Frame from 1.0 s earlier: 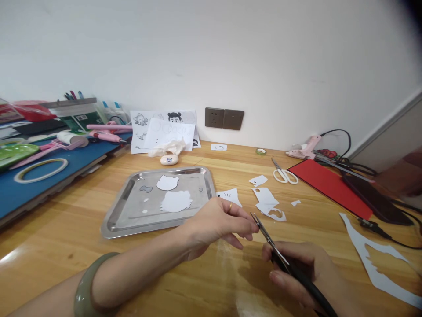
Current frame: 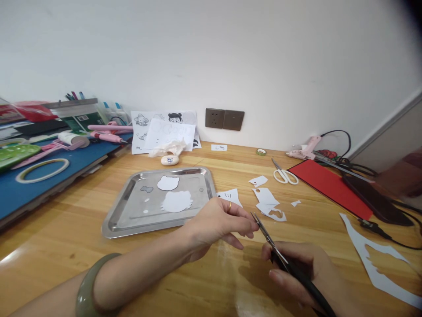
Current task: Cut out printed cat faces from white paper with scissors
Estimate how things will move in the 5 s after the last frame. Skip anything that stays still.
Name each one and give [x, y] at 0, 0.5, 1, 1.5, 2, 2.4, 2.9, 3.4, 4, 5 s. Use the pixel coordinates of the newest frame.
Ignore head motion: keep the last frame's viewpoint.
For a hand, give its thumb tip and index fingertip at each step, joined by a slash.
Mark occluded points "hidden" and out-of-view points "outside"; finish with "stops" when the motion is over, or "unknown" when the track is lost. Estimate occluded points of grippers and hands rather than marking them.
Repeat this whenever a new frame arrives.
left hand: [258, 229]/[258, 230] [256, 232]/[258, 232] [258, 230]/[257, 231] [257, 231]/[257, 231] [256, 230]/[256, 230] [255, 229]/[255, 229] [253, 226]/[253, 228] [263, 228]/[260, 224] [259, 225]/[256, 225] [255, 221]/[254, 222]
right hand: [263, 272]/[269, 274] [264, 270]/[271, 276] [263, 270]/[276, 279] [263, 270]/[274, 280] [262, 269]/[273, 283] [261, 269]/[273, 280] [268, 262]/[265, 263] [270, 269]/[264, 273] [266, 270]/[270, 279] [259, 266]/[268, 278]

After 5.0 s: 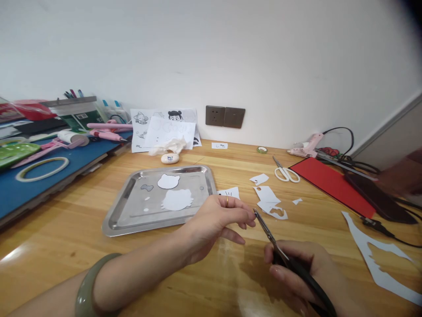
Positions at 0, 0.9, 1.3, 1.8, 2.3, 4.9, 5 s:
tiny black oval paper cutout: [255, 214] [255, 214] [260, 223] [261, 223] [261, 223] hidden [260, 220]
left hand: [257, 219]/[255, 220] [257, 216]/[256, 218] [261, 223]/[260, 228] stops
right hand: [261, 264]/[270, 276] [260, 263]/[267, 273] [269, 266]/[263, 266] [268, 265]/[264, 267] [267, 266]/[266, 272] unknown

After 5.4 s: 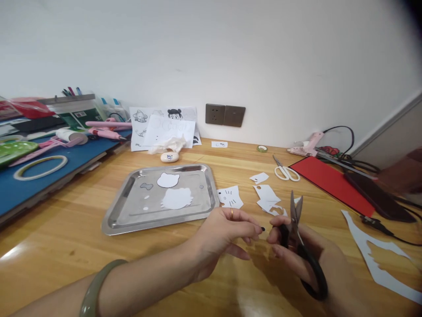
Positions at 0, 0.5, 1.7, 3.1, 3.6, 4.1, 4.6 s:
black-handled scissors: [295, 240] [292, 241] [282, 253] stops
tiny black oval paper cutout: [262, 229] [267, 246] [259, 217] [257, 214] stops
left hand: [263, 233]/[262, 232] [265, 250]/[267, 253] [260, 217]/[260, 220] stops
right hand: [268, 244]/[269, 228] [268, 243]/[269, 229] [264, 258]/[266, 269] [266, 265]/[277, 277] [264, 264]/[277, 278] [264, 264]/[277, 280] [265, 261]/[276, 274]

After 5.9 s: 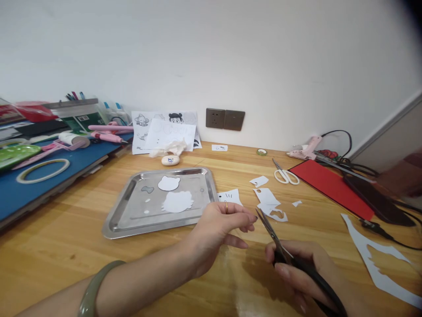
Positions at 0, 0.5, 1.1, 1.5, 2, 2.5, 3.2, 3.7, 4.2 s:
black-handled scissors: [284, 254] [285, 251] [293, 245] [290, 243] [299, 224] [299, 222] [298, 222] stops
tiny black oval paper cutout: [256, 217] [260, 223] [267, 247] [273, 262] stops
left hand: [258, 219]/[256, 222] [260, 224]/[260, 227] [266, 247]/[265, 248] [266, 252]/[264, 253] [269, 270]/[279, 274] [263, 241]/[273, 239] [250, 278]/[283, 257] unknown
right hand: [269, 262]/[273, 275] [266, 257]/[266, 253] [268, 247]/[270, 233] [265, 245]/[268, 232] [278, 220]/[278, 212] [279, 220]/[280, 213] [282, 218]/[279, 212] [281, 218]/[278, 212] [279, 221]/[278, 214]

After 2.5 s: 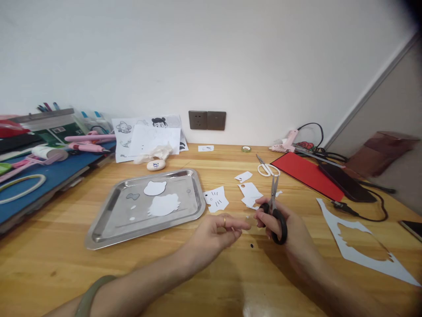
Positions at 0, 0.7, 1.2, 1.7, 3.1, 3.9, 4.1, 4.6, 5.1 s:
black-handled scissors: [273, 210] [273, 209] [272, 209] [270, 210] [269, 228] [268, 226] [267, 226] [265, 227] [263, 225]
tiny black oval paper cutout: [252, 246] [252, 246] [252, 246] [252, 246] [252, 221] [247, 233] stops
left hand: [242, 230]/[252, 228] [232, 266]/[261, 243] unknown
right hand: [256, 209]/[258, 203] [259, 207]/[257, 202] [258, 208]/[257, 203] [256, 210]/[256, 205] [257, 221]/[256, 207] [247, 229]/[249, 216] stops

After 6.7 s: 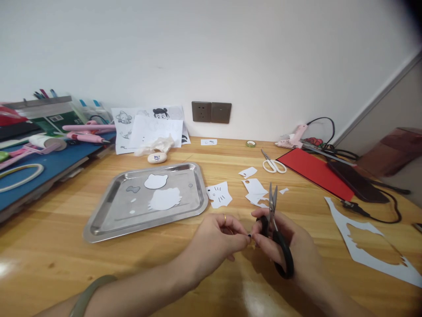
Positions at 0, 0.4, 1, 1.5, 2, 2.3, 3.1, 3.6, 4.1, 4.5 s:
black-handled scissors: [272, 228] [270, 230] [266, 239] [263, 244] stops
tiny black oval paper cutout: [249, 236] [251, 240] [244, 214] stops
left hand: [252, 238]/[248, 239] [251, 240]/[249, 241] [246, 214]/[244, 219] [243, 210]/[244, 216] [244, 212]/[243, 218] [244, 214]/[243, 221] [243, 214]/[242, 219] [244, 214]/[242, 220] [244, 215]/[243, 220] [244, 212]/[244, 218]
right hand: [251, 232]/[253, 217] [250, 234]/[252, 220] [252, 246]/[244, 240] [247, 258]/[245, 253] [247, 255]/[241, 254] [245, 255]/[240, 254] [243, 252]/[239, 254] [243, 251]/[241, 257] [242, 251]/[242, 258] [245, 253]/[247, 259]

